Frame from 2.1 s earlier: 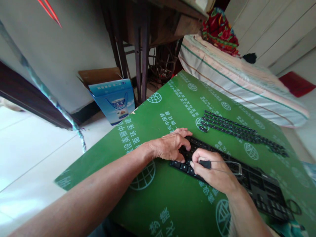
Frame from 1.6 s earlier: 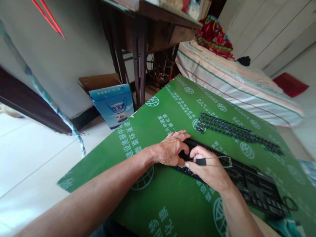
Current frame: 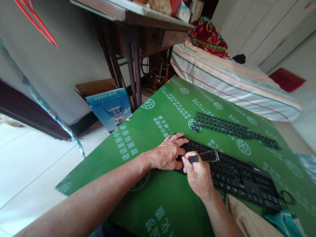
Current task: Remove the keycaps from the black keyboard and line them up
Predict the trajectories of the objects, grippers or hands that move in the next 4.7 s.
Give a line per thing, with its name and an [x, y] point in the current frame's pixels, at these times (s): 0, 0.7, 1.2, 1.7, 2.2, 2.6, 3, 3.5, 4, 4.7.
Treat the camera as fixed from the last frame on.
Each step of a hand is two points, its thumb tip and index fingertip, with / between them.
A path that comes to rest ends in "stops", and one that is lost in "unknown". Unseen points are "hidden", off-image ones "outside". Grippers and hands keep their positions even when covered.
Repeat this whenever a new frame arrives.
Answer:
wire keycap puller with dark handle: [194, 159] [203, 156] [206, 157] [212, 155] [217, 156] [213, 156] [200, 160] [204, 153] [207, 135] [206, 134]
small black keycap: hidden [187, 154] [190, 151] [190, 149] [191, 144] [193, 147] [193, 149] [198, 143] [204, 131] [203, 129]
left hand: [181, 167]/[185, 161] [187, 160]/[190, 157] [188, 155]/[189, 156] [191, 155]/[191, 152] [190, 150]/[187, 145] [191, 152]/[189, 148] [192, 155]/[189, 149] [190, 148]/[187, 144] [184, 141]/[181, 141] [184, 142]/[182, 143]
right hand: [185, 158]/[184, 162] [193, 154]/[191, 156] [195, 154]/[192, 154] [200, 151]/[199, 150] [210, 149]/[204, 147] [207, 150]/[202, 145] [191, 157]/[189, 146] [197, 149]/[193, 142] [204, 134]/[200, 131] [202, 132]/[200, 128]

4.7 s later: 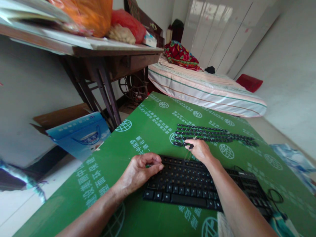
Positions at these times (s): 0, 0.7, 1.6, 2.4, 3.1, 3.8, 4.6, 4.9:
wire keycap puller with dark handle: [191, 147] [192, 147] [191, 183] [185, 191] [184, 188] [190, 186] [199, 187] [193, 188]
left hand: [163, 167]/[162, 168] [164, 168]/[162, 168] [165, 169]/[164, 167] [166, 171]/[166, 170] [168, 176]/[169, 172] [178, 198]/[180, 189] [174, 182]/[174, 176] [172, 181]/[174, 174]
right hand: [187, 146]/[184, 142] [188, 146]/[187, 139] [178, 176]/[181, 193] [169, 187]/[173, 196] [167, 186]/[178, 200] [176, 181]/[182, 197] [185, 177]/[180, 177] [182, 178]/[176, 175]

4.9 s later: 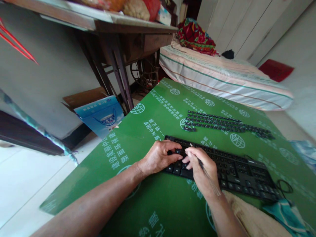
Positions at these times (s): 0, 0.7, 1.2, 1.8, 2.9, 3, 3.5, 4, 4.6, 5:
wire keycap puller with dark handle: [200, 163] [193, 165] [192, 166] [209, 140] [202, 135] [202, 135] [204, 135] [221, 159] [202, 162] [198, 163]
small black keycap: [178, 151] [179, 152] [180, 153] [202, 133] [197, 129] [197, 129] [197, 129] [200, 130] stops
left hand: [181, 156]/[182, 152] [179, 156]/[182, 152] [181, 159]/[183, 154] [180, 156]/[182, 152] [179, 155]/[181, 154] [179, 155]/[181, 154] [179, 156]/[181, 154] [182, 155]/[182, 153] [183, 159]/[184, 157] [182, 158]/[183, 158]
right hand: [191, 155]/[185, 152] [184, 156]/[182, 152] [184, 158]/[180, 149] [204, 136]/[200, 132] [202, 132]/[197, 130] [202, 132]/[197, 130] [201, 131]/[198, 130] [205, 149]/[201, 158] [188, 155]/[188, 167] [184, 156]/[187, 169]

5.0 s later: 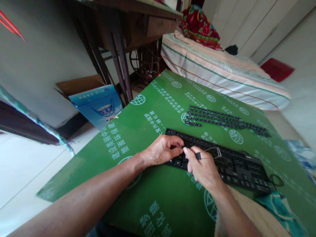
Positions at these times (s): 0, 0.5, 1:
left hand: [183, 151]/[184, 151] [184, 155]/[186, 155] [188, 161]/[188, 162]
right hand: [185, 149]/[187, 162] [189, 155]/[188, 159] [190, 153]/[188, 159]

